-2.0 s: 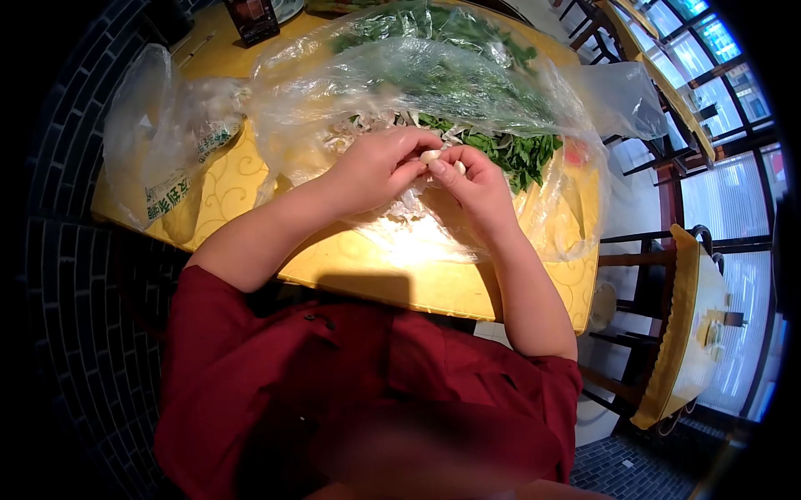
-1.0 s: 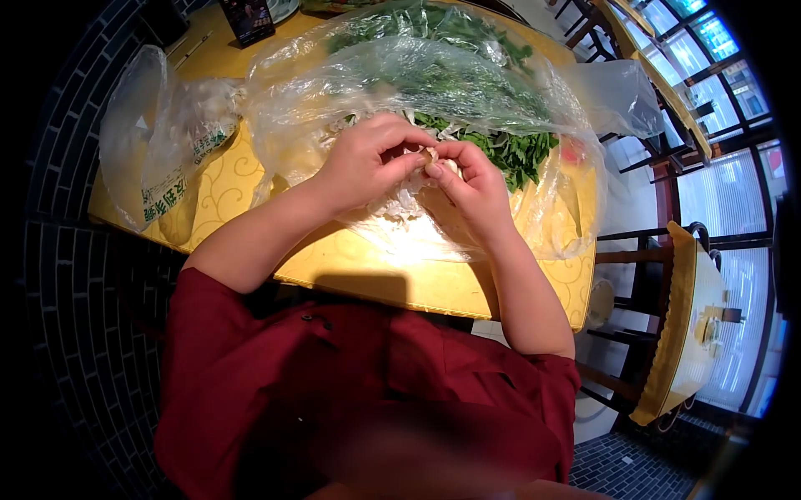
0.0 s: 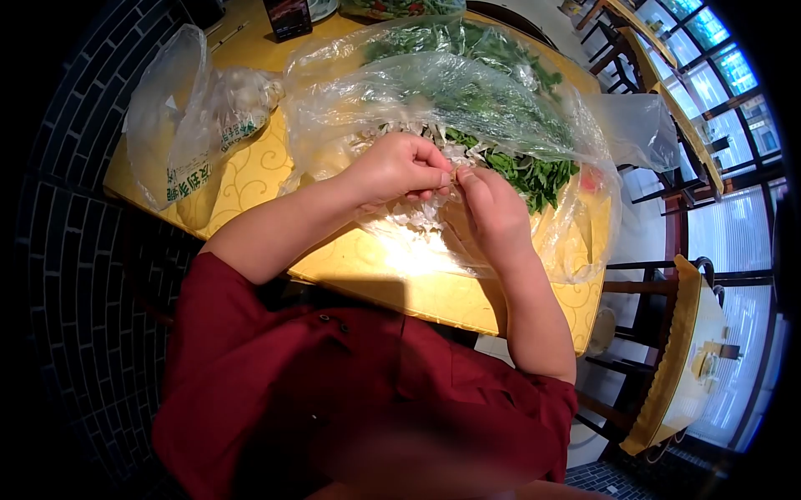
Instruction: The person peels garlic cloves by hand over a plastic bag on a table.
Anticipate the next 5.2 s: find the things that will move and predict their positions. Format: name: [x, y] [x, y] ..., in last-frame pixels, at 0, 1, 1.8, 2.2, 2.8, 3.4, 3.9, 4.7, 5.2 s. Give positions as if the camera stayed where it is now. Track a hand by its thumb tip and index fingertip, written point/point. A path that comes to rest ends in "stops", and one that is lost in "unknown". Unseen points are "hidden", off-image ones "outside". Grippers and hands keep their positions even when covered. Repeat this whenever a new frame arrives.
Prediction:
garlic clove: [454, 175] [462, 172] [470, 167] [458, 176] [449, 181] [449, 180] [450, 179] [452, 181] [467, 174]
left hand: [448, 179]/[447, 178] [445, 173]/[448, 175] [439, 168]/[435, 164] [446, 174]/[450, 165] [439, 172]/[445, 168] [439, 172]/[445, 171] [438, 172]/[444, 165] [438, 171]/[437, 162] [448, 156]/[451, 155]
right hand: [463, 198]/[463, 170] [460, 182]/[464, 170] [477, 170]/[471, 163] [458, 184]/[458, 177] [452, 189]/[455, 179] [450, 189]/[456, 178] [453, 187]/[457, 176] [453, 192]/[456, 176] [466, 184]/[464, 165]

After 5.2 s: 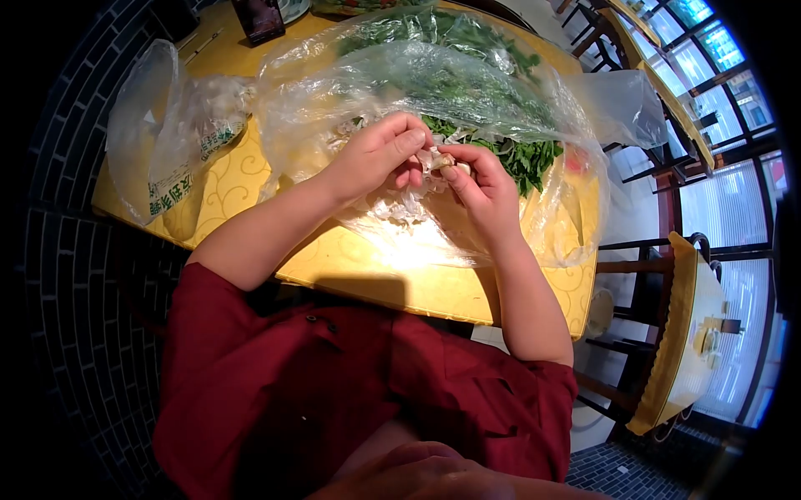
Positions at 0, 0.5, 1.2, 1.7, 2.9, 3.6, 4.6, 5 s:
garlic clove: [444, 162] [445, 166] [438, 170] [430, 177] [435, 166] stops
left hand: [423, 145]/[427, 145] [431, 171]/[430, 152] [426, 171]/[425, 156] [416, 179]/[424, 165] [420, 158]/[418, 157] [423, 171]/[423, 152] [423, 174]/[425, 161] [421, 168]/[423, 161]
right hand: [444, 173]/[442, 154] [436, 173]/[440, 160] [435, 183]/[436, 157] [428, 192]/[430, 164] [434, 178]/[441, 162] stops

